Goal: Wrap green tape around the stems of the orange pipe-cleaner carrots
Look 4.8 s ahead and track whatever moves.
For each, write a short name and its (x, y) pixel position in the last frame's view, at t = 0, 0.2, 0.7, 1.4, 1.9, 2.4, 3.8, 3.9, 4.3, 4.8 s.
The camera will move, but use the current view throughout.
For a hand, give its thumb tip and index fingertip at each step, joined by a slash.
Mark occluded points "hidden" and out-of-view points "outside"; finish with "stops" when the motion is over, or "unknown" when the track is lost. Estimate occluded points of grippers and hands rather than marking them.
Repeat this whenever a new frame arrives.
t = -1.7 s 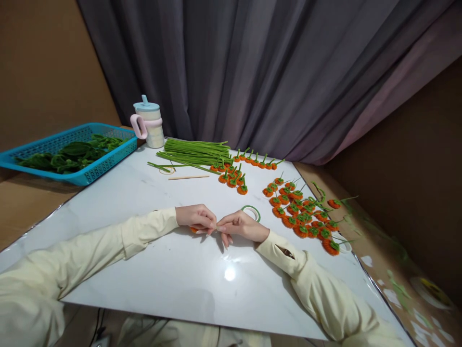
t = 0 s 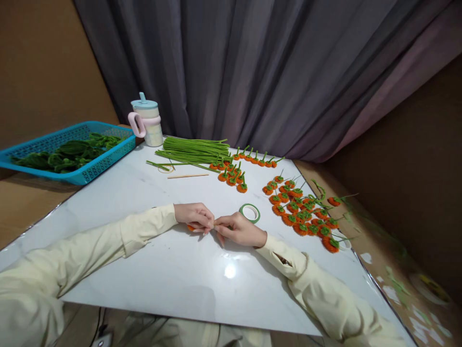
orange pipe-cleaner carrot with green stem: (193, 228) (192, 227) (188, 226) (188, 224) (186, 222) (177, 227) (198, 224) (198, 227) (197, 232) (200, 236)
left hand: (216, 226)/(206, 232) (214, 226)/(205, 233) (209, 226)/(201, 231) (209, 224)/(199, 229) (207, 224)/(197, 230) (196, 227)/(186, 234) (213, 218)/(208, 223) (214, 222)/(209, 226) (217, 231)/(210, 228) (221, 234)/(211, 227)
right hand: (216, 228)/(214, 239) (216, 227)/(214, 239) (213, 228)/(211, 240) (214, 225)/(209, 235) (213, 224)/(207, 232) (218, 224)/(207, 225) (227, 218)/(224, 207) (228, 217)/(224, 212) (229, 217)/(230, 228) (220, 219)/(229, 240)

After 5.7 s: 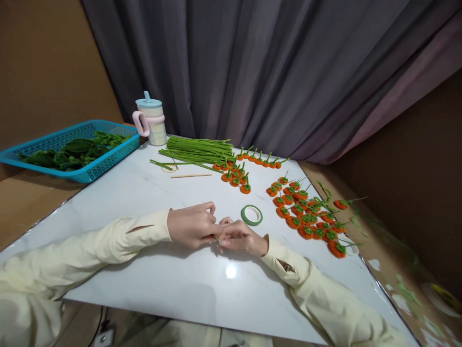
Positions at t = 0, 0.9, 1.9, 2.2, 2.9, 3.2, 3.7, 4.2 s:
left hand: (216, 237)/(214, 243) (212, 237)/(207, 241) (206, 222)/(205, 231) (214, 219)/(208, 228) (216, 224)/(209, 230) (217, 224)/(209, 232) (209, 224)/(207, 230) (203, 224)/(208, 229)
right hand: (219, 243)/(224, 253) (218, 246)/(222, 251) (219, 233)/(218, 229) (218, 231)/(219, 226) (218, 234)/(214, 228) (223, 231)/(219, 235) (223, 226)/(218, 225) (223, 227)/(216, 221)

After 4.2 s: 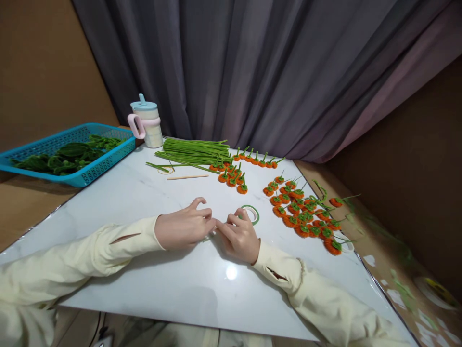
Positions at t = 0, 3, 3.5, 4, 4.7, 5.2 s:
left hand: (199, 225)/(205, 231) (338, 177)/(331, 175) (301, 167)/(284, 174) (213, 237)/(220, 221) (209, 232)/(204, 236) (215, 194)/(206, 203)

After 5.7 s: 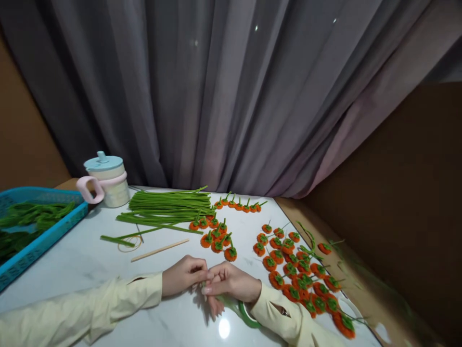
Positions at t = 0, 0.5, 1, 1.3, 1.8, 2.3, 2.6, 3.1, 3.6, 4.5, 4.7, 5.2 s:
orange pipe-cleaner carrot with green stem: (206, 240) (206, 240) (201, 245) (199, 264) (202, 270) (203, 276) (203, 280) (204, 280) (205, 284) (204, 282) (204, 282) (203, 286)
left hand: (214, 274)/(202, 283) (209, 241)/(204, 238) (207, 251)/(203, 243) (205, 268)/(205, 258) (209, 279)/(207, 263) (211, 283)/(210, 268) (211, 291)/(211, 272) (210, 293)/(211, 281) (212, 294)/(211, 279) (211, 286)/(209, 286) (212, 287)/(207, 287) (210, 279)/(206, 283)
right hand: (206, 289)/(209, 293) (214, 278)/(215, 283) (214, 273)/(214, 278) (212, 274)/(214, 276) (213, 275)/(215, 284) (211, 277)/(214, 283) (209, 278)/(211, 281) (212, 278)/(213, 282) (213, 282)/(214, 284) (213, 285)/(213, 284) (214, 287)/(212, 279) (216, 288)/(211, 285)

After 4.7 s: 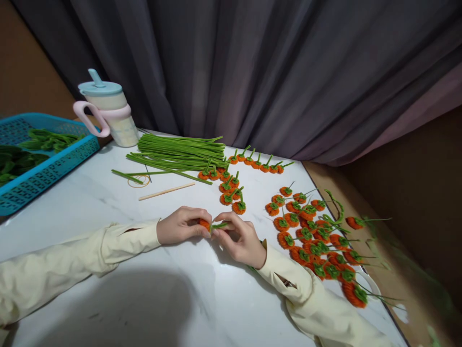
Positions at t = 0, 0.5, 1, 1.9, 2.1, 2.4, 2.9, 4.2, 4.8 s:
left hand: (212, 231)/(209, 230) (211, 224)/(208, 226) (212, 219)/(207, 224) (215, 210)/(206, 227) (212, 217)/(211, 211) (206, 236)/(212, 228) (208, 235)/(208, 226) (212, 231)/(208, 223) (214, 232)/(209, 226)
right hand: (216, 232)/(214, 224) (217, 233)/(212, 230) (219, 230)/(213, 229) (216, 231)/(212, 235) (212, 229)/(214, 237) (212, 231)/(218, 236) (212, 233)/(216, 233) (219, 228)/(216, 225) (219, 230)/(216, 222)

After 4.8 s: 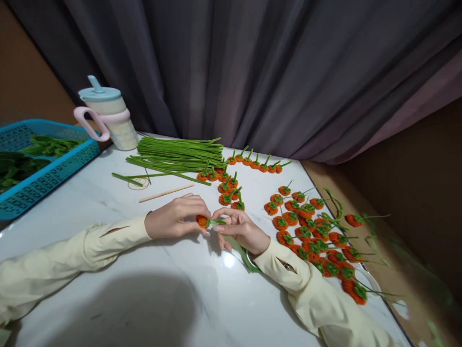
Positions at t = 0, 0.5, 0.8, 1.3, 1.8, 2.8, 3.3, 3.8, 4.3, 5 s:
orange pipe-cleaner carrot with green stem: (203, 222) (203, 213) (202, 212) (204, 216) (206, 218) (206, 219) (206, 218) (207, 219) (208, 223) (200, 230)
left hand: (212, 231)/(208, 226) (209, 222)/(207, 214) (208, 220)/(207, 211) (202, 217)/(210, 211) (202, 220)/(216, 213) (204, 223)/(219, 214) (202, 222)/(215, 221) (204, 223)/(214, 222) (209, 224)/(213, 224) (208, 230)/(207, 227)
right hand: (217, 230)/(214, 222) (217, 226)/(217, 227) (219, 221)/(215, 218) (216, 221)/(220, 210) (216, 221)/(221, 215) (215, 220)/(218, 220) (216, 221)/(218, 221) (216, 221)/(218, 222) (217, 223)/(218, 221) (221, 234)/(210, 229)

